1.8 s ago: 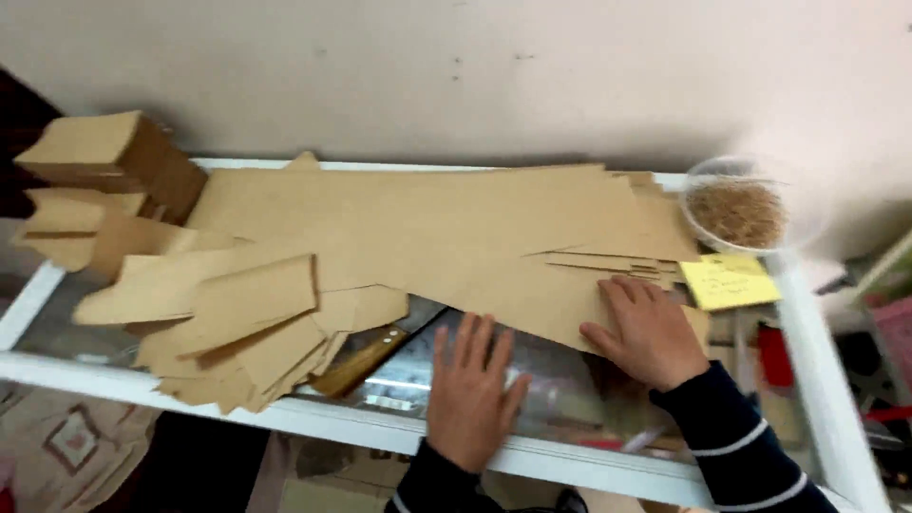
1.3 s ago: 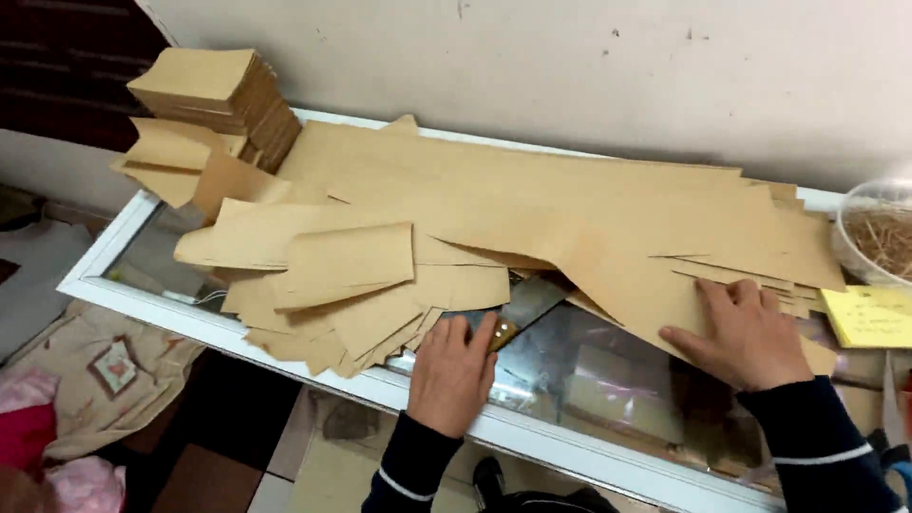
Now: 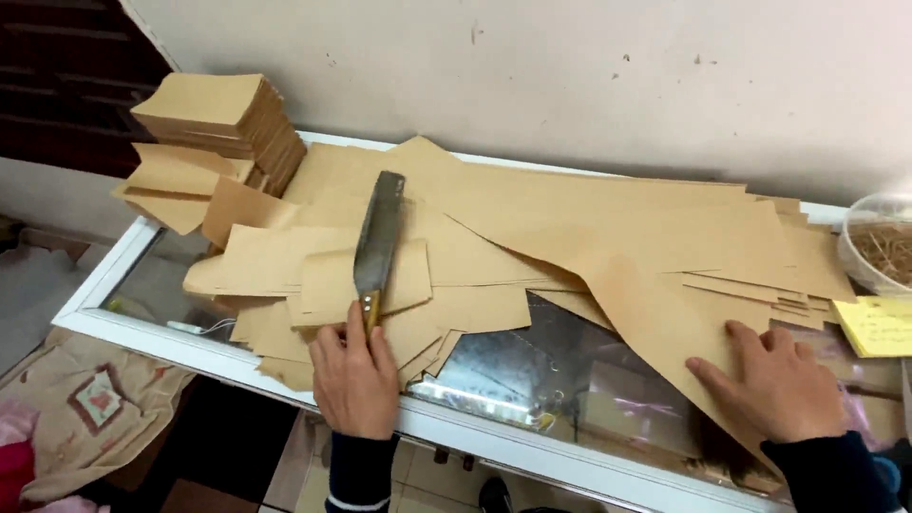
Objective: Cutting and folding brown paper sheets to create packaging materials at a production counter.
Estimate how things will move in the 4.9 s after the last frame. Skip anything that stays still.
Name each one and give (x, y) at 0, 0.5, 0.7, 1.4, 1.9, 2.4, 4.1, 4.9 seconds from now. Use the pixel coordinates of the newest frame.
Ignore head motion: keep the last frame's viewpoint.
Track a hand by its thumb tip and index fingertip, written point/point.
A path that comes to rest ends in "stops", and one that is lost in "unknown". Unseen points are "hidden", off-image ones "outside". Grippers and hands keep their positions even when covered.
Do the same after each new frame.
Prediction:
wooden-handled knife: (370, 289) (376, 299) (391, 302) stops
long brown paper strip: (606, 264) (591, 269) (561, 265) (598, 277) (621, 308) (671, 336) (854, 395) (716, 384)
left hand: (376, 332)/(356, 306) (381, 338)/(363, 313) (393, 339)/(377, 315) (649, 418)/(637, 363) (727, 461)/(711, 379) outside/(828, 500) (506, 230)/(528, 217) (702, 441)/(755, 391)
right hand: (691, 356)/(731, 328) (679, 354)/(715, 329) (656, 354)/(703, 329) (688, 359)/(713, 326) (911, 428)/(896, 408) outside outside (798, 462)/(797, 432)

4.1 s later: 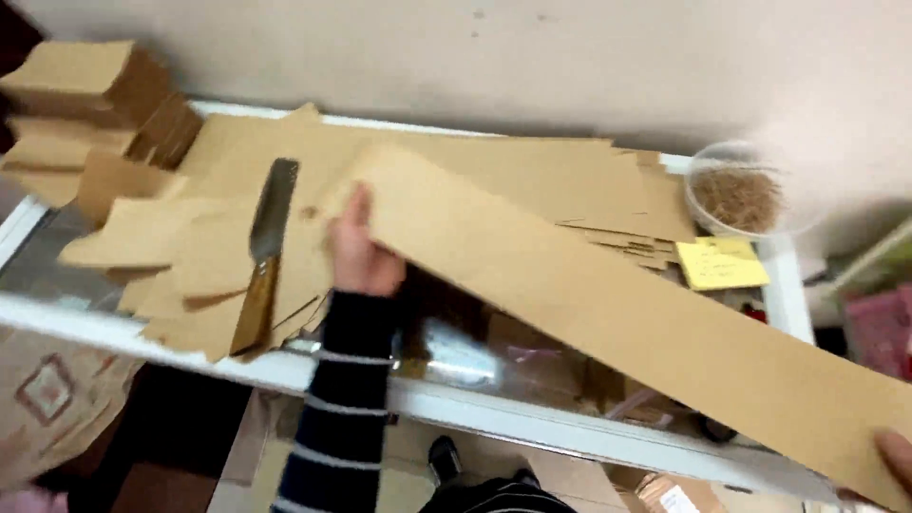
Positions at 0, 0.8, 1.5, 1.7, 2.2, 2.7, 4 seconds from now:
long brown paper strip: (627, 313) (527, 330) (504, 338) (504, 336) (503, 338) (502, 339) (597, 369)
left hand: (361, 187)/(386, 175) (542, 369)/(577, 321) (549, 378)/(561, 335) (552, 376)/(561, 335) (551, 377)/(559, 337) (551, 377)/(559, 337) (488, 360)/(510, 326)
right hand: (894, 476)/(885, 433) (624, 382)/(633, 357) (641, 386)/(636, 387) (641, 384)/(634, 385) (642, 383)/(633, 383) (644, 383)/(635, 384) (742, 402)/(741, 420)

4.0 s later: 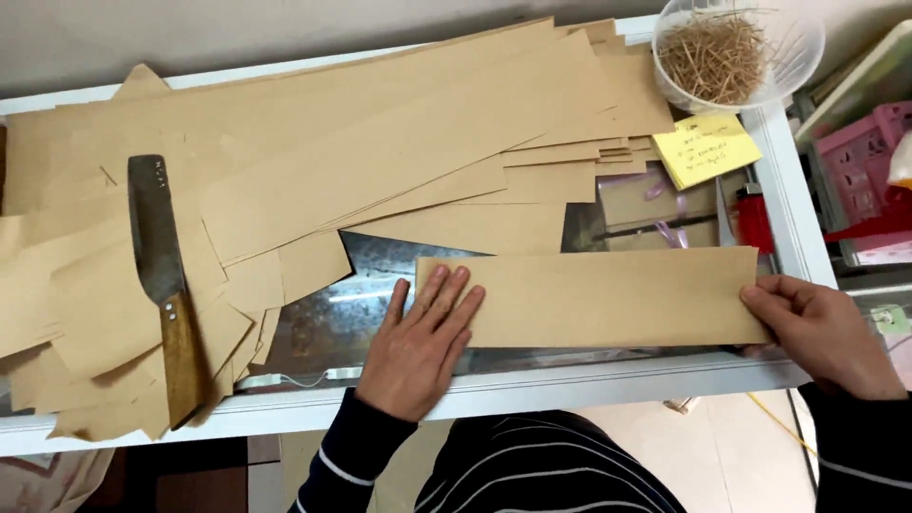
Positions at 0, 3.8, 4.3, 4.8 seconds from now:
red lighter: (754, 222) hidden (418, 268) (377, 315)
long brown paper strip: (587, 299) (656, 271) (620, 293) (573, 291)

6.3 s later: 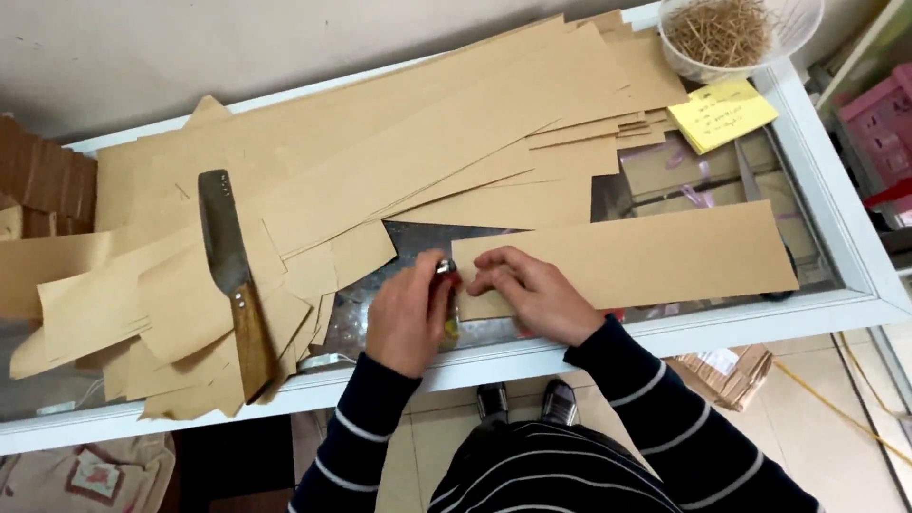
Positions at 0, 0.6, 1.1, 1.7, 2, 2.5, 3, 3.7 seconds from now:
red lighter: (445, 275) (450, 318) (441, 244) (452, 295) (435, 320) (416, 309) (393, 304) (393, 304)
long brown paper strip: (623, 261) (620, 256) (621, 259) (620, 258) (619, 259) (615, 262) (567, 320) (428, 422)
left hand: (451, 284)/(449, 263) (452, 326)/(452, 311) (448, 255)/(442, 235) (451, 302)/(453, 291) (441, 330)/(433, 297) (412, 312)/(382, 278) (422, 326)/(384, 292) (314, 447)/(315, 430)
right hand: (492, 274)/(470, 265) (490, 272)/(476, 265) (492, 275)/(473, 263) (488, 273)/(474, 263) (483, 279)/(469, 268) (574, 274)/(587, 210) (583, 296)/(599, 299) (449, 392)/(442, 389)

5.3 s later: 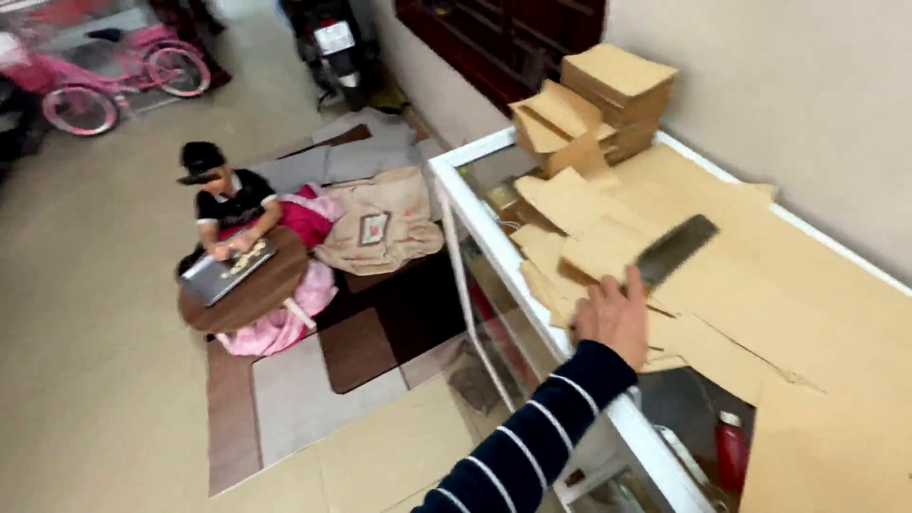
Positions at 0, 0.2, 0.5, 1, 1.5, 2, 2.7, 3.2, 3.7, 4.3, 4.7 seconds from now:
wooden-handled knife: (637, 282) (641, 286) (624, 368) (641, 423) (644, 430) (641, 435) (710, 473) (709, 466) (670, 452) (687, 470) (651, 453)
left hand: (626, 320)/(629, 267) (624, 328)/(620, 271) (626, 393)/(611, 370) (640, 449)/(630, 409) (644, 451)/(637, 409) (642, 458)/(634, 417) (707, 497)/(694, 453) (712, 491)/(694, 445) (664, 479)/(660, 432) (679, 494)/(673, 446) (646, 480)/(641, 434)

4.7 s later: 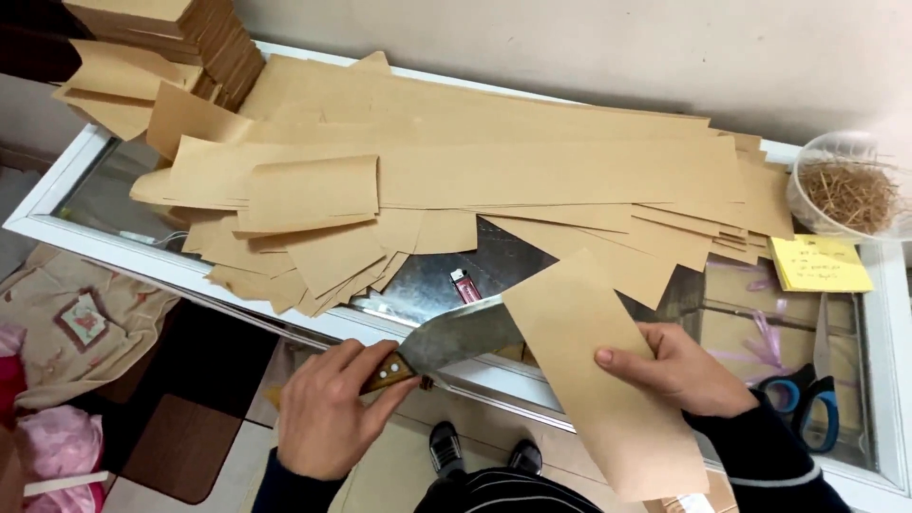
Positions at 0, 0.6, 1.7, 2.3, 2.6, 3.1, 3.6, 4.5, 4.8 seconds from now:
wooden-handled knife: (410, 358) (411, 354) (422, 364) (401, 364) (449, 361) (407, 363) (455, 358) (448, 358) (435, 363)
long brown paper strip: (604, 373) (602, 375) (564, 378) (588, 388) (560, 381) (597, 388) (570, 382) (595, 390) (617, 399)
left hand: (418, 383)/(394, 351) (419, 379)/(397, 344) (427, 390)/(403, 358) (410, 389)/(387, 353) (453, 384)/(430, 351) (415, 388)/(392, 350) (458, 384)/(434, 347) (449, 386)/(428, 346) (439, 388)/(418, 352)
right hand: (598, 357)/(586, 368) (602, 363)/(593, 377) (567, 374)/(554, 382) (585, 372)/(576, 385) (565, 381)/(552, 386) (593, 373)/(581, 384) (579, 386)/(559, 388) (598, 389)/(578, 391) (613, 387)/(598, 393)

